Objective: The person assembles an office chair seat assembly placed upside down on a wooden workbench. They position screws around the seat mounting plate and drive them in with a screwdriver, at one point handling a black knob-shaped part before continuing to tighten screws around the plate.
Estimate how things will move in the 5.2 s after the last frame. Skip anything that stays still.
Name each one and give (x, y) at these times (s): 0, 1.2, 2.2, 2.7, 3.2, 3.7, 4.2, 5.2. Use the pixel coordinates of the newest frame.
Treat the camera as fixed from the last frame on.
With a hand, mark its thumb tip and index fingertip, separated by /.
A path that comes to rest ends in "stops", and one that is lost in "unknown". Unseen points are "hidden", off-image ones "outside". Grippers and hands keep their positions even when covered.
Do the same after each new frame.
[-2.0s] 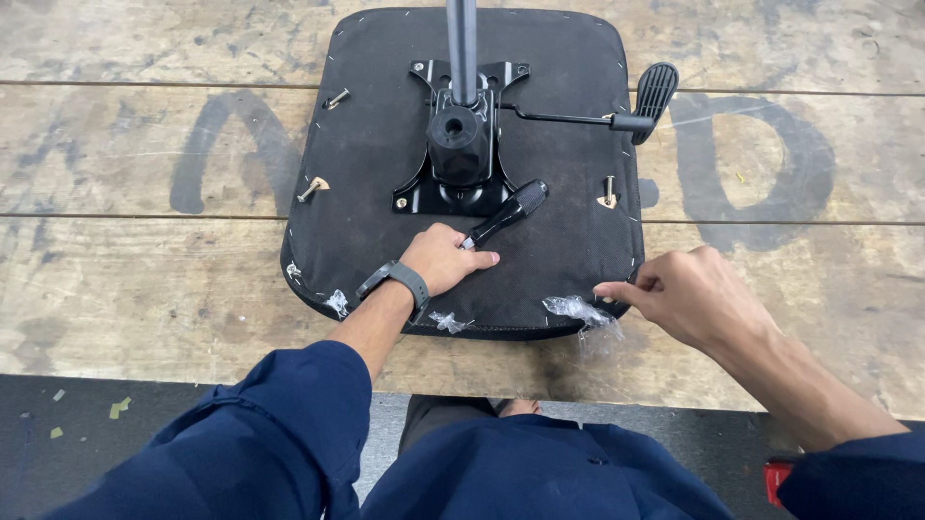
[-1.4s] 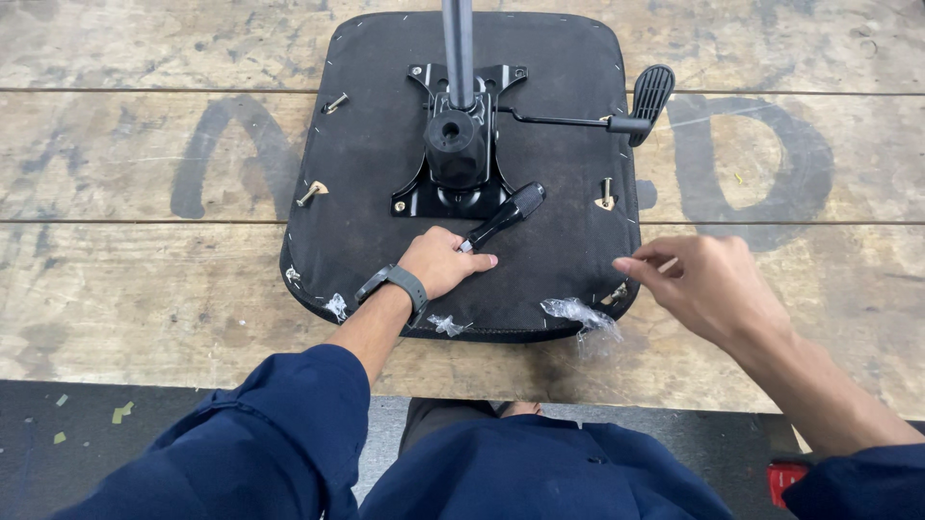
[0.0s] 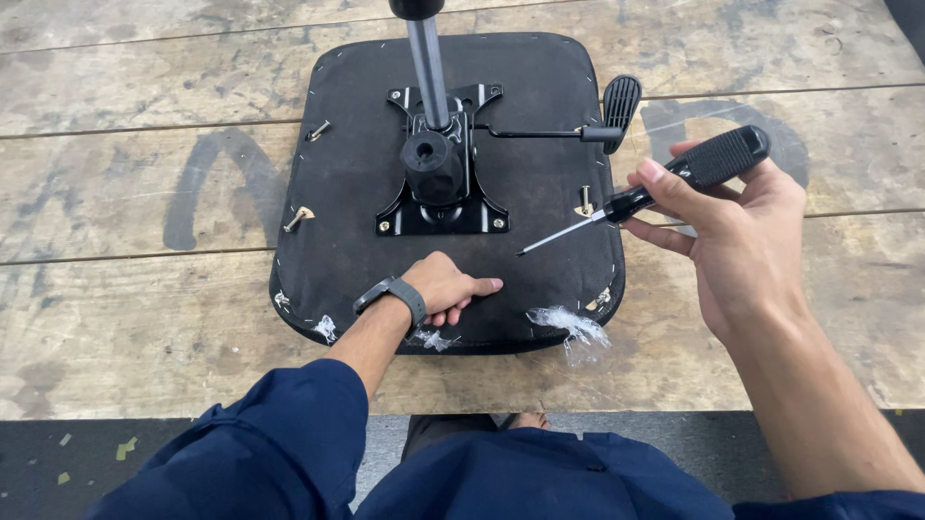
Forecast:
black-handled screwdriver: (650, 192) (620, 204) (480, 197) (465, 189) (463, 192) (465, 189) (477, 191) (462, 181)
left hand: (498, 287)/(460, 309) (502, 279)/(473, 315) (428, 247)/(447, 249) (429, 256)/(439, 250) (417, 262)/(423, 254) (414, 257)/(414, 255) (415, 244)/(420, 247) (387, 204)/(396, 233)
right hand: (653, 172)/(670, 156) (615, 188)/(637, 169) (469, 176)/(497, 164) (448, 176)/(480, 161) (455, 174)/(482, 162) (461, 169)/(483, 160) (477, 157)/(499, 172) (470, 131)/(513, 136)

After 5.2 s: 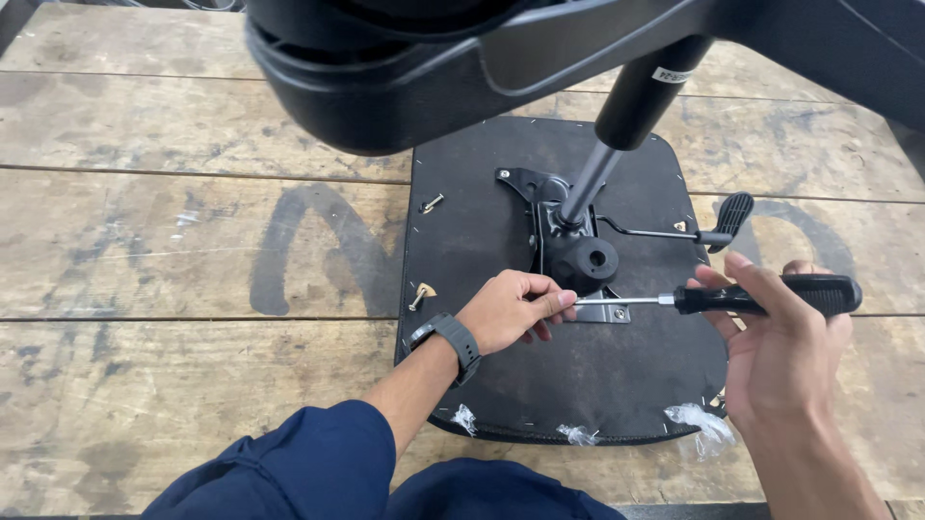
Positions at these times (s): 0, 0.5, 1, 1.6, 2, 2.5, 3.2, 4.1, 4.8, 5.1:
black-handled screwdriver: (711, 299) (674, 293) (675, 291) (679, 291) (675, 295) (669, 296) (675, 292) (761, 335) (744, 328) (735, 313)
left hand: (574, 293)/(570, 319) (541, 304)/(546, 316) (544, 305)/(548, 318) (542, 302)/(548, 318) (551, 328)/(547, 325) (545, 324)/(543, 325) (553, 329)/(550, 341) (614, 366)/(618, 376) (598, 363)/(602, 370) (597, 354)/(598, 355)
right hand: (740, 259)/(785, 271) (720, 238)/(731, 268) (711, 269)/(734, 252) (701, 245)/(745, 258) (712, 238)/(732, 261) (706, 257)/(726, 266) (710, 267)/(741, 250) (800, 266)/(812, 290) (782, 255)/(783, 286) (769, 245)/(782, 267)

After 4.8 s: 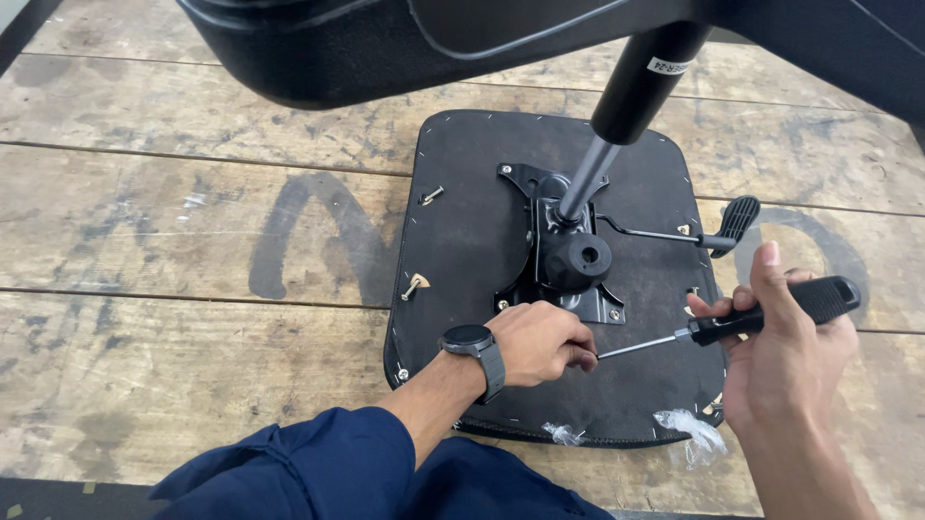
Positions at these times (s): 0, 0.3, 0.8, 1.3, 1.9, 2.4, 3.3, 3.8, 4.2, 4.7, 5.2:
black-handled screwdriver: (728, 324) (720, 308) (709, 288) (704, 281) (688, 288) (679, 294) (686, 306) (691, 309) (705, 308) (687, 285) (696, 306)
left hand: (584, 355)/(588, 363) (583, 346)/(585, 347) (585, 338)/(587, 329) (598, 328)/(605, 314) (589, 341)/(589, 332) (586, 353)/(581, 339) (589, 367)/(581, 351) (593, 371)/(586, 358) (600, 369)/(590, 355) (587, 348)/(589, 339) (590, 355)/(600, 359)
right hand: (769, 250)/(770, 282) (757, 239)/(770, 263) (746, 257)/(769, 234) (736, 257)/(755, 228) (717, 260)/(736, 236) (705, 267)/(719, 238) (707, 244)/(739, 256) (727, 227)/(751, 263) (742, 221)/(766, 259) (711, 256)/(745, 223) (705, 254)/(759, 252)

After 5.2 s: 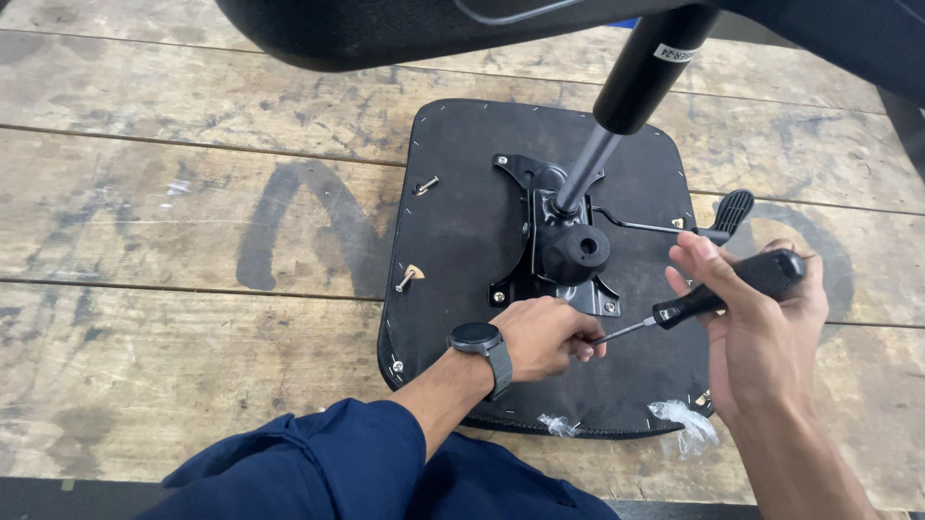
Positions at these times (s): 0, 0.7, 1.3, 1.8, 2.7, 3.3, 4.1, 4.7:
black-handled screwdriver: (695, 302) (681, 298) (704, 321) (699, 323) (674, 306) (663, 305) (667, 314) (683, 318)
left hand: (588, 350)/(597, 354) (591, 361)/(587, 362) (599, 369)/(599, 364) (604, 383)/(599, 371) (574, 366)/(568, 363) (582, 364)/(572, 355) (580, 362)/(571, 359) (581, 360)/(576, 368)
right hand: (705, 251)/(758, 249) (713, 262)/(728, 227) (738, 240)/(758, 266) (734, 232)/(745, 264) (679, 295)/(709, 250) (665, 290)/(687, 256) (681, 281)/(698, 265) (700, 260)/(708, 277)

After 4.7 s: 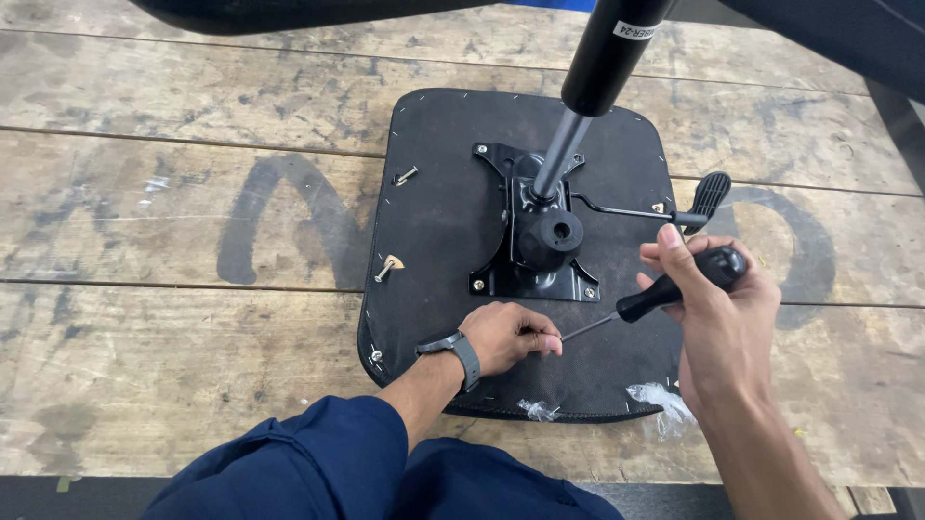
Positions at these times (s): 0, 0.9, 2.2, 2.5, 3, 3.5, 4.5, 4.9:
black-handled screwdriver: (653, 296) (622, 299) (649, 312) (656, 308) (638, 314) (638, 320) (626, 300) (628, 315)
left hand: (560, 344)/(556, 353) (558, 364)/(551, 357) (545, 348)/(564, 354) (555, 360)/(554, 356) (556, 377)/(553, 368) stops
right hand: (669, 238)/(678, 255) (604, 260)/(621, 260) (663, 269)/(682, 273) (672, 267)/(692, 268) (637, 273)/(666, 280) (644, 258)/(661, 271) (637, 269)/(641, 244) (623, 280)/(664, 273)

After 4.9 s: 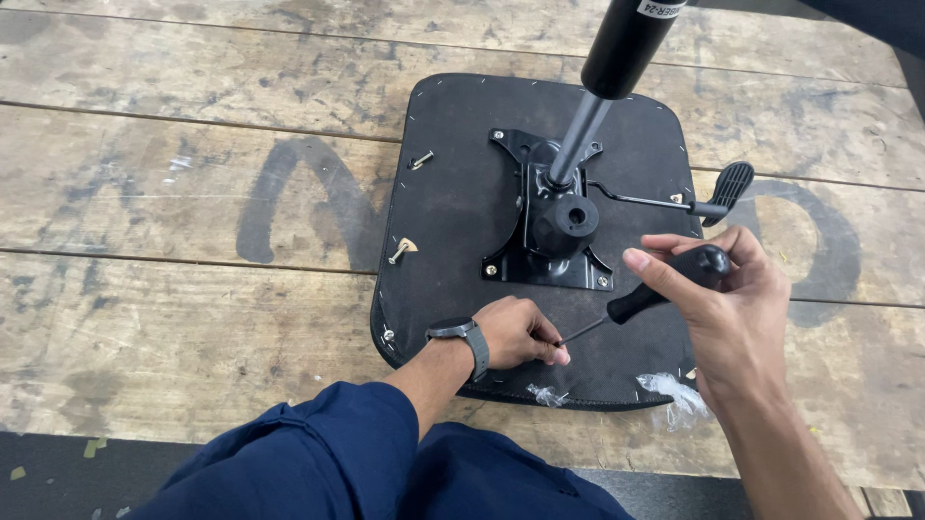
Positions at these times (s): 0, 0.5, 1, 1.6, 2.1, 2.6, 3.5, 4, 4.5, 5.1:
black-handled screwdriver: (642, 298) (644, 304) (627, 296) (629, 316) (619, 301) (612, 296) (622, 276) (602, 265) (589, 283) (576, 280)
left hand: (566, 361)/(563, 356) (566, 363)/(564, 355) (569, 360)/(566, 355) (571, 364)/(567, 359) (572, 363)/(569, 356) (561, 363)/(558, 350) (555, 337)/(556, 325) (541, 340)/(537, 332) (534, 354)/(530, 343) (530, 361)/(530, 350)
right hand: (638, 262)/(680, 256) (645, 246)/(663, 257) (621, 284)/(632, 246) (604, 278)/(638, 284) (600, 281)/(614, 265) (592, 283)/(619, 258) (640, 229)/(668, 215) (613, 233)/(633, 200) (591, 219)/(619, 229) (581, 218)/(598, 225)

